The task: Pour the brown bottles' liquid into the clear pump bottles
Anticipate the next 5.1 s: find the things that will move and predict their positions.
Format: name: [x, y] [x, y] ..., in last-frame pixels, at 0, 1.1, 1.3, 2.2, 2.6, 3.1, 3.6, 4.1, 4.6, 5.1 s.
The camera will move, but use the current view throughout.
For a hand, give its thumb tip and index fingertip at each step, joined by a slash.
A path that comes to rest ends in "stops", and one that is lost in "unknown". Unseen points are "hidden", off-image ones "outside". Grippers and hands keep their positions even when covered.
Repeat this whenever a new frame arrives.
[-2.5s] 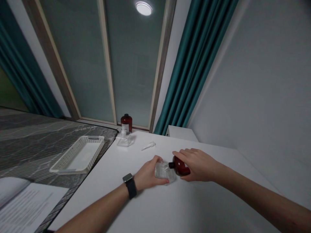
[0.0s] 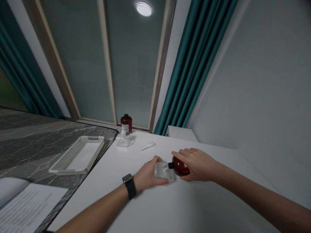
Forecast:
right hand: [181, 175]/[172, 156] [181, 175]/[172, 156] [181, 175]/[173, 156] [182, 175]/[173, 156] [181, 174]/[172, 156] [180, 174]/[172, 156] [179, 175]/[172, 156] [181, 174]/[177, 161] [180, 173]/[172, 157] [180, 174]/[172, 157]

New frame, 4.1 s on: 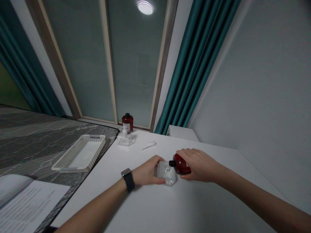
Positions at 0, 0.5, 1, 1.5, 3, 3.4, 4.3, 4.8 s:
brown bottle: [181, 164] [180, 164] [181, 164] [184, 165] [187, 155] [181, 152] stops
right hand: [181, 173]/[178, 160] [180, 173]/[173, 157] [181, 174]/[173, 156] [183, 175]/[176, 156] [184, 162]/[184, 144] [180, 152]/[185, 140] [200, 153]/[196, 147] [196, 159]/[195, 151]

